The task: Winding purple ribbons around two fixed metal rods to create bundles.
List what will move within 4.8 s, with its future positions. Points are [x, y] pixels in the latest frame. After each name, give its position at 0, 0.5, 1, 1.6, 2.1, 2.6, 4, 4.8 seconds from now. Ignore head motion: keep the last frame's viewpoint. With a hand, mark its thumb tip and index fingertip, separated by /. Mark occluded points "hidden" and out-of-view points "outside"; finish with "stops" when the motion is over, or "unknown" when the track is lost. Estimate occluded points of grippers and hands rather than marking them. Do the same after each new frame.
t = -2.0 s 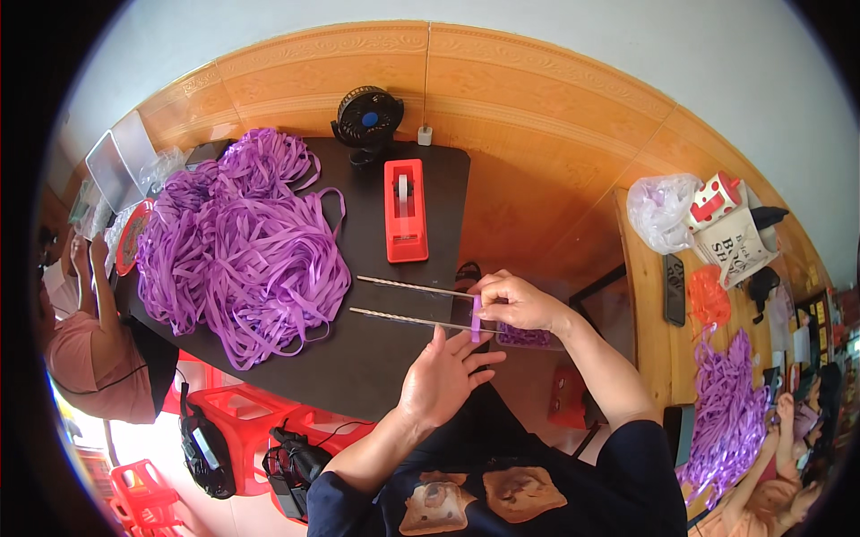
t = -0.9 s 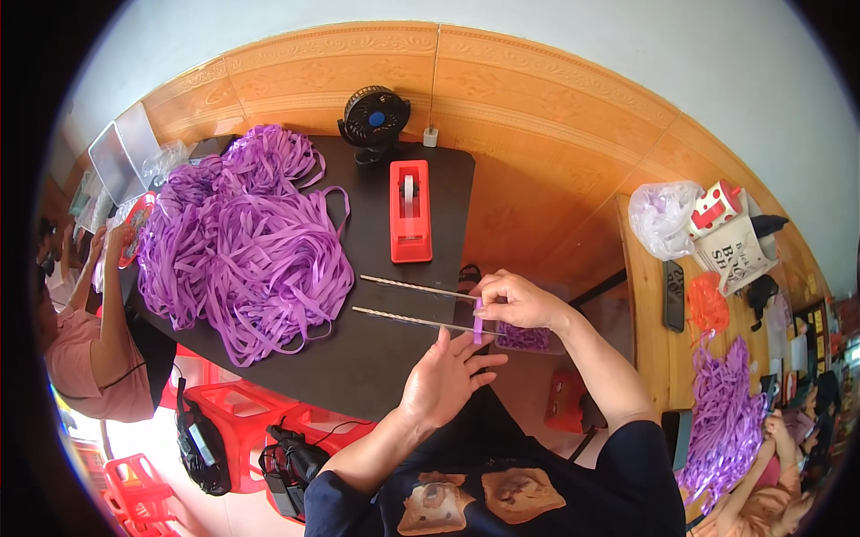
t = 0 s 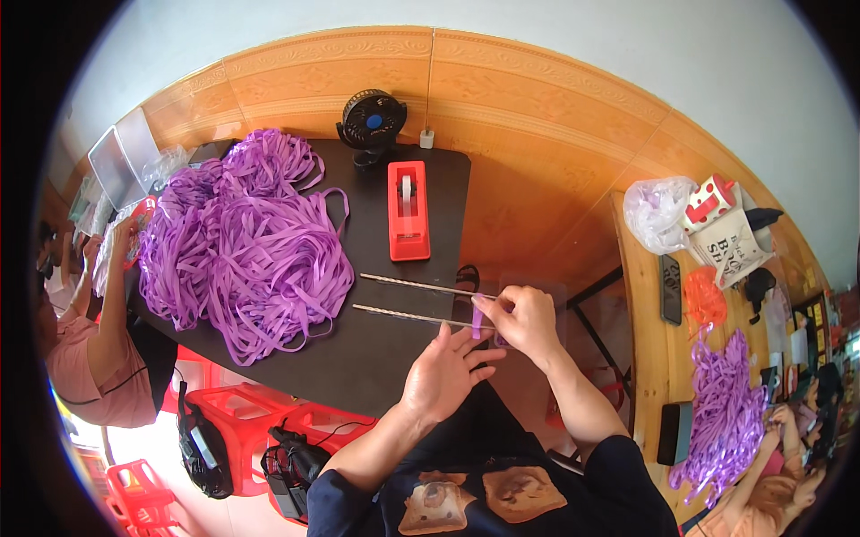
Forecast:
right hand: [479, 303]/[504, 317] [476, 311]/[496, 316] [475, 312]/[501, 313] [501, 309]/[498, 317] [485, 314]/[482, 314] [469, 311]/[465, 312] [479, 309]/[482, 271] [498, 296]/[466, 271]

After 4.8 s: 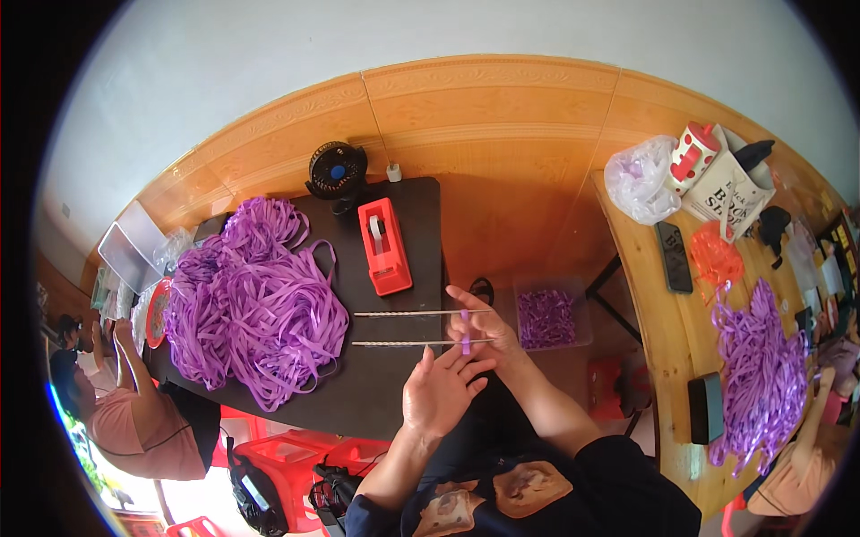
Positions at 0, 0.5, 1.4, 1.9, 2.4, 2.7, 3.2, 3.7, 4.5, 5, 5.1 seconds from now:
long purple ribbon loop: hidden hidden hidden hidden hidden [326, 353] [390, 367] [398, 379] [520, 381] [493, 404] [496, 404]
left hand: [425, 349]/[473, 344] [421, 350]/[473, 345] [504, 395]/[518, 379] [395, 385]/[396, 379] [333, 386]/[327, 371] [381, 392]/[378, 386] [514, 435]/[525, 420] [516, 428]/[524, 416] [495, 398]/[505, 403] [489, 392]/[506, 395] [493, 393]/[508, 395]
right hand: [484, 309]/[451, 291] [467, 325]/[446, 298] [585, 292]/[589, 281] outside outside outside [633, 535]/[603, 525] [634, 468]/[603, 437] [553, 355]/[545, 324] [512, 396]/[500, 381] [516, 386]/[506, 374]

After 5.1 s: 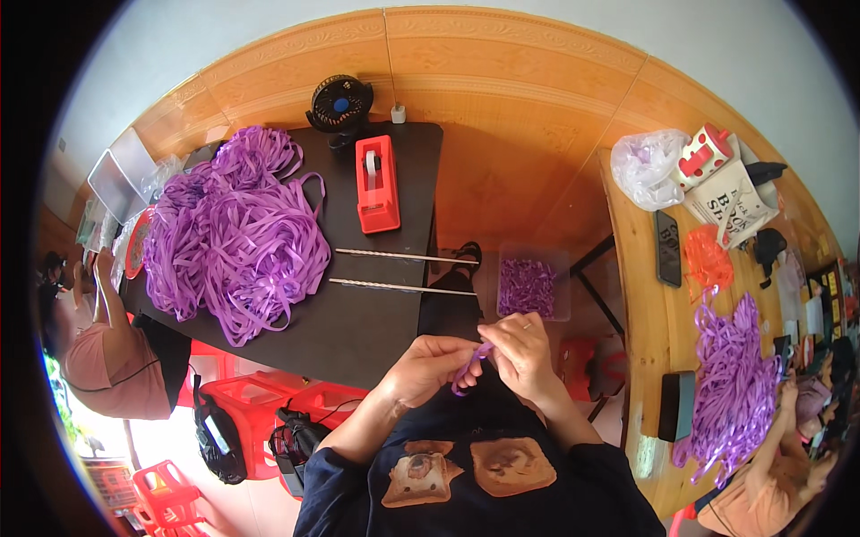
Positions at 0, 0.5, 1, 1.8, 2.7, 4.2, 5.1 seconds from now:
long purple ribbon loop: [470, 361] [490, 317] [462, 274] [454, 279] [452, 323] [452, 335] [456, 306]
left hand: [469, 349]/[484, 354] [487, 323]/[494, 323] [460, 287]/[465, 281] [453, 293]/[458, 288] [437, 402]/[446, 406] [445, 413]/[449, 410] [393, 376]/[394, 373]
right hand: [493, 346]/[485, 331] [510, 295]/[506, 280] [465, 246]/[461, 229] [440, 258]/[436, 248] [466, 350]/[459, 358] [445, 409]/[439, 402] [463, 353]/[466, 352]

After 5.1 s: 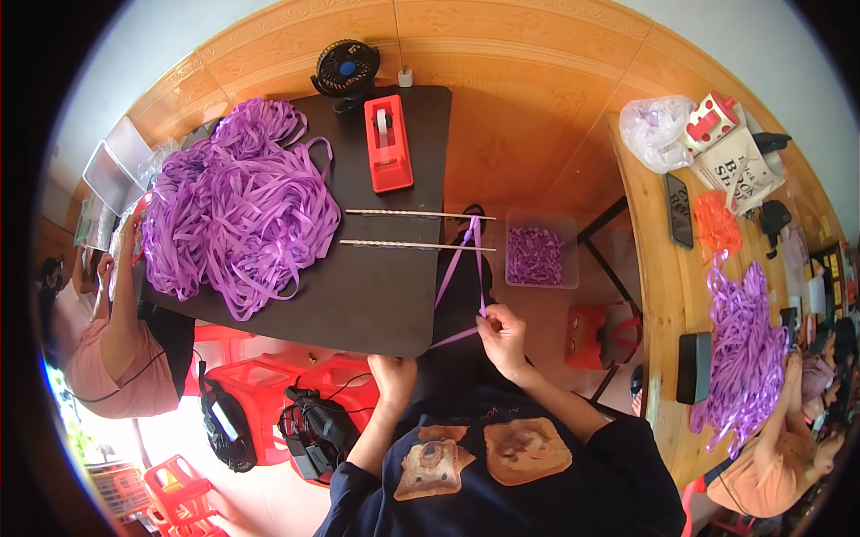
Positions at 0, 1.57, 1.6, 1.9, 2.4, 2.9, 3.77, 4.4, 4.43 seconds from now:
long purple ribbon loop: [470, 268] [473, 306] [474, 305] [485, 293] [526, 301] [522, 314] [508, 354] [506, 337] [505, 336]
left hand: [408, 344]/[408, 341] [478, 372]/[477, 371] [480, 367]/[479, 366] [491, 301]/[492, 300] [499, 249]/[502, 248] [516, 320]/[518, 315] [509, 350]/[516, 352] [501, 352]/[499, 352] [504, 349]/[501, 343]
right hand: [479, 318]/[482, 316] [466, 392]/[471, 382] [467, 391]/[473, 381] [498, 370]/[510, 365] [541, 345]/[545, 343] [519, 328]/[515, 292] [527, 346]/[525, 343] [513, 338]/[513, 337] [513, 336]/[513, 335]

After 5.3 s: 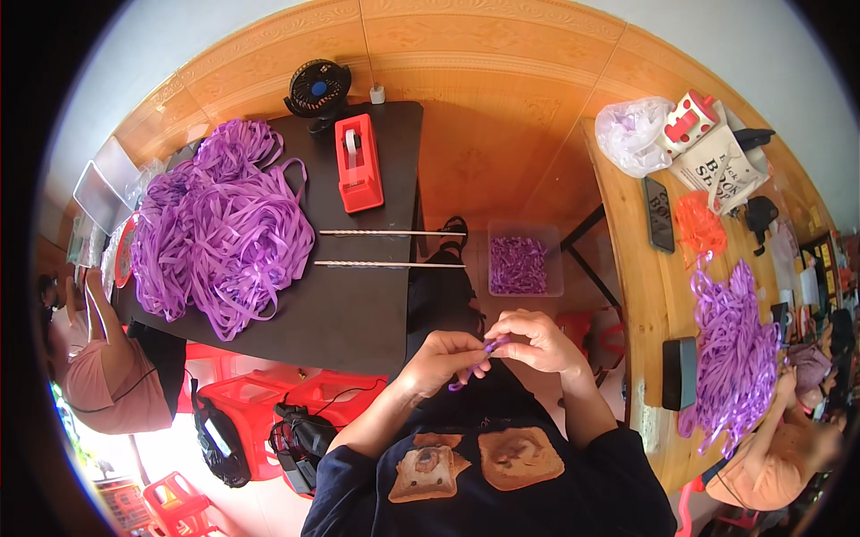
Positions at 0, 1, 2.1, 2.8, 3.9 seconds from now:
long purple ribbon loop: [486, 350] [480, 328] [451, 274] [437, 318] [451, 358]
left hand: [482, 355]/[489, 357] [480, 329]/[483, 331] [459, 305]/[461, 303] [433, 379]/[435, 380] [394, 384]/[396, 360]
right hand: [497, 351]/[495, 344] [498, 293]/[498, 291] [442, 277]/[442, 274] [441, 375]/[442, 379] [446, 390]/[453, 390]

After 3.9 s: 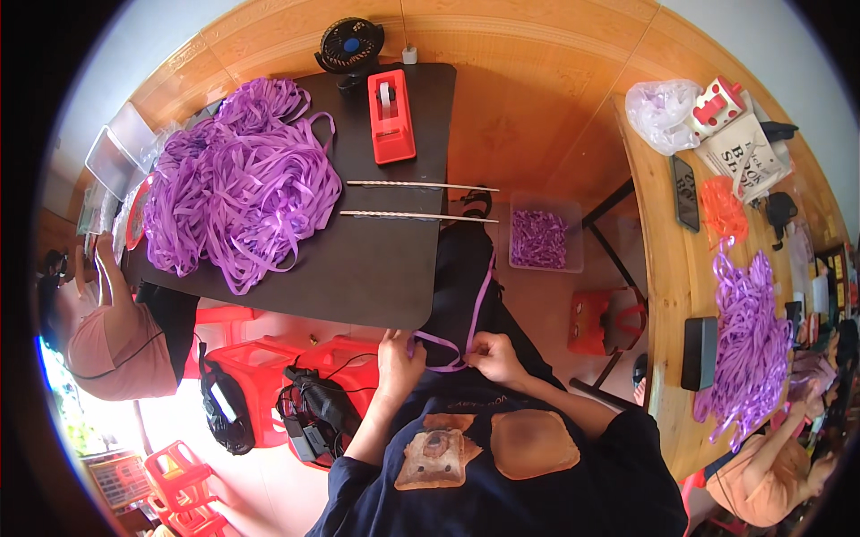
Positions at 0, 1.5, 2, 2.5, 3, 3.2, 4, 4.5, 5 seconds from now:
long purple ribbon loop: [473, 322] [465, 323] [472, 322] [475, 322] [478, 320] [479, 319] [454, 333] [459, 320] [505, 308]
left hand: [412, 346]/[416, 321] [360, 334]/[360, 331] [365, 333]/[362, 329] [404, 333]/[406, 321] [400, 337]/[405, 327] [395, 339]/[402, 329] [340, 366]/[345, 361] [347, 340]/[342, 318] [479, 345]/[496, 334]
right hand: [465, 356]/[472, 357] [546, 296]/[552, 301] [546, 302]/[550, 303] [550, 304]/[553, 306] [553, 304]/[554, 307] [556, 305]/[559, 308] [571, 298]/[574, 301] [581, 305]/[583, 304] [549, 275]/[545, 269]

